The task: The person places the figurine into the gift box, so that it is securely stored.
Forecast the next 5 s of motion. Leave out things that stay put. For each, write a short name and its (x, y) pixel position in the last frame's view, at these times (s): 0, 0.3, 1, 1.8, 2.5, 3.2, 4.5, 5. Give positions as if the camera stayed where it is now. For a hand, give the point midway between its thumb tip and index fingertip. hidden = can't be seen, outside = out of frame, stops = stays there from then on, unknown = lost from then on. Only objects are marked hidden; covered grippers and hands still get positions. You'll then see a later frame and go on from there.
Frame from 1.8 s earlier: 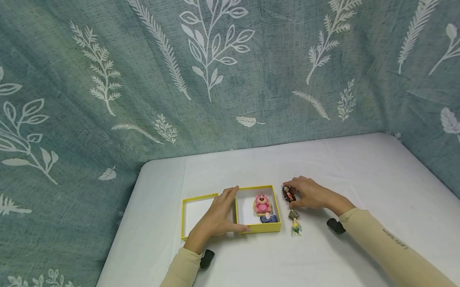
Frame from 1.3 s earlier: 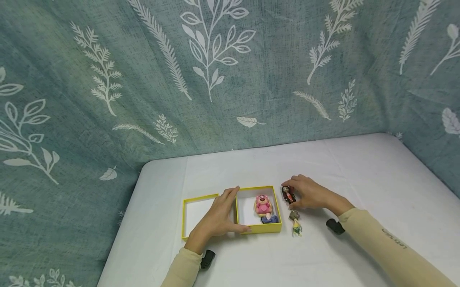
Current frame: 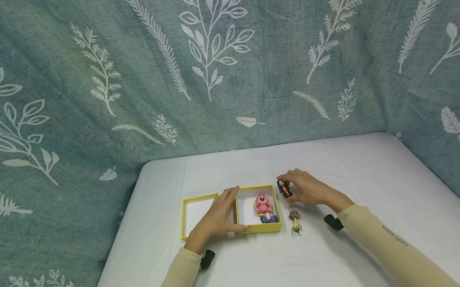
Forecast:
dark-haired figurine in black and red: (284, 188) (281, 187) (280, 187) (277, 185) (271, 189) (263, 197) (250, 207) (249, 205)
right hand: (284, 188) (281, 187) (280, 187) (278, 186) (273, 189) (264, 198) (253, 207) (251, 204)

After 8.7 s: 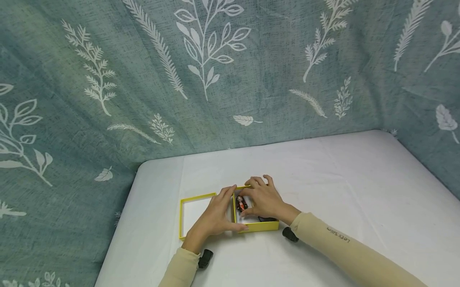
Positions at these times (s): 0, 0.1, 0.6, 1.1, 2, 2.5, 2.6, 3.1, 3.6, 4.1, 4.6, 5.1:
right hand: (246, 203) (246, 204) (247, 205) (248, 205) (254, 201) (277, 196) (283, 197) (299, 209) (300, 216) (294, 208) (290, 213) (290, 217)

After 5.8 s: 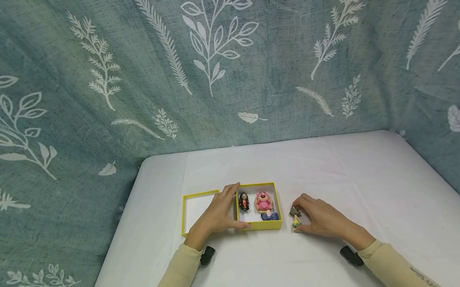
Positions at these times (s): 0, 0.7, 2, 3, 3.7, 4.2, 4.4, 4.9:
yellow and green figurine: (295, 218) (296, 210) (282, 194) (256, 201) (248, 208) (249, 210) stops
right hand: (296, 216) (298, 208) (284, 192) (258, 198) (253, 208) (255, 211) stops

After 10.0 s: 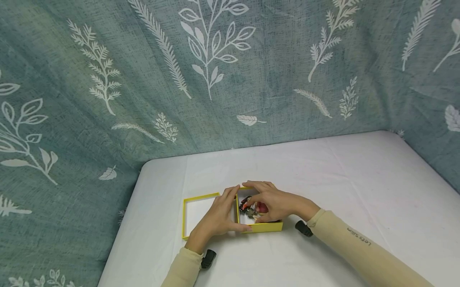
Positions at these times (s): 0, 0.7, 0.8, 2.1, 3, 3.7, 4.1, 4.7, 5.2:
right hand: (256, 213) (258, 210) (258, 210) (237, 205) (223, 208) (221, 205) (216, 206) (221, 208) (223, 207)

